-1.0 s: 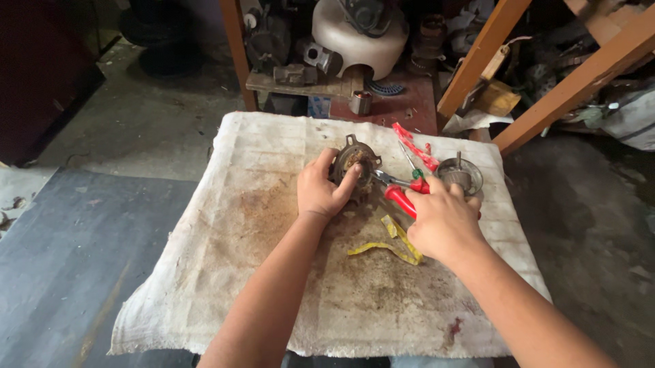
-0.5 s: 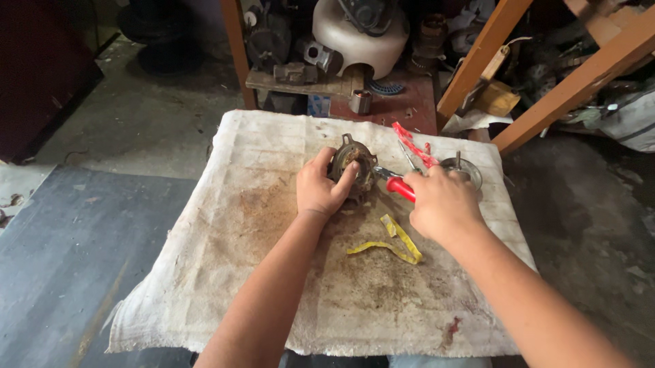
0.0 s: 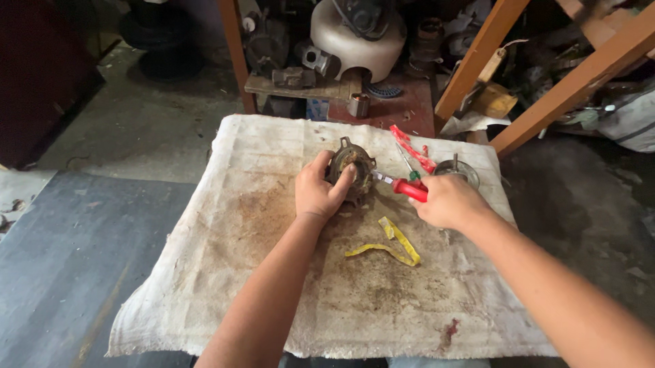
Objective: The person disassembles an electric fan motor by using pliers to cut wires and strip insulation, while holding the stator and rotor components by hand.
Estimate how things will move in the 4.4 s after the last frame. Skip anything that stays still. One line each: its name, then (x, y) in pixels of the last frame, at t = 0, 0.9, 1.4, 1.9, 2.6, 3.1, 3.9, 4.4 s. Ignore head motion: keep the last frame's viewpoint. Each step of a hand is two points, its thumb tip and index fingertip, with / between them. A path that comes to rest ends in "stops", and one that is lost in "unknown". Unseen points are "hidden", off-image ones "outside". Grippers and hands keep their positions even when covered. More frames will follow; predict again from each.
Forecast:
red-handled cutting pliers: (402, 186) (448, 190) (421, 197) (415, 199) (407, 203) (408, 204) (463, 203) (438, 205)
left hand: (353, 169)/(338, 162) (335, 157)/(323, 147) (358, 183)/(352, 175) (356, 186)/(353, 173) (357, 189)/(357, 174) (358, 189)/(356, 177) (368, 191)/(349, 175) (366, 193)/(351, 173)
right hand: (415, 205)/(423, 192) (428, 208)/(436, 204) (412, 215)/(430, 194) (410, 218)/(429, 196) (405, 222)/(423, 198) (404, 222)/(422, 199) (446, 222)/(440, 217) (432, 243)/(418, 228)

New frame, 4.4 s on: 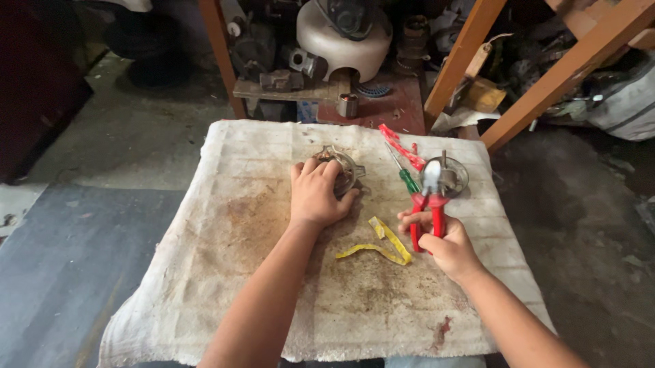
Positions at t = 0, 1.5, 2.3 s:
red-handled cutting pliers: (429, 201) (383, 177) (386, 179)
left hand: (356, 193)/(340, 174) (353, 191)/(324, 148) (353, 189)/(323, 147)
right hand: (424, 240)/(409, 225) (406, 194)/(396, 179) (405, 195)/(405, 182)

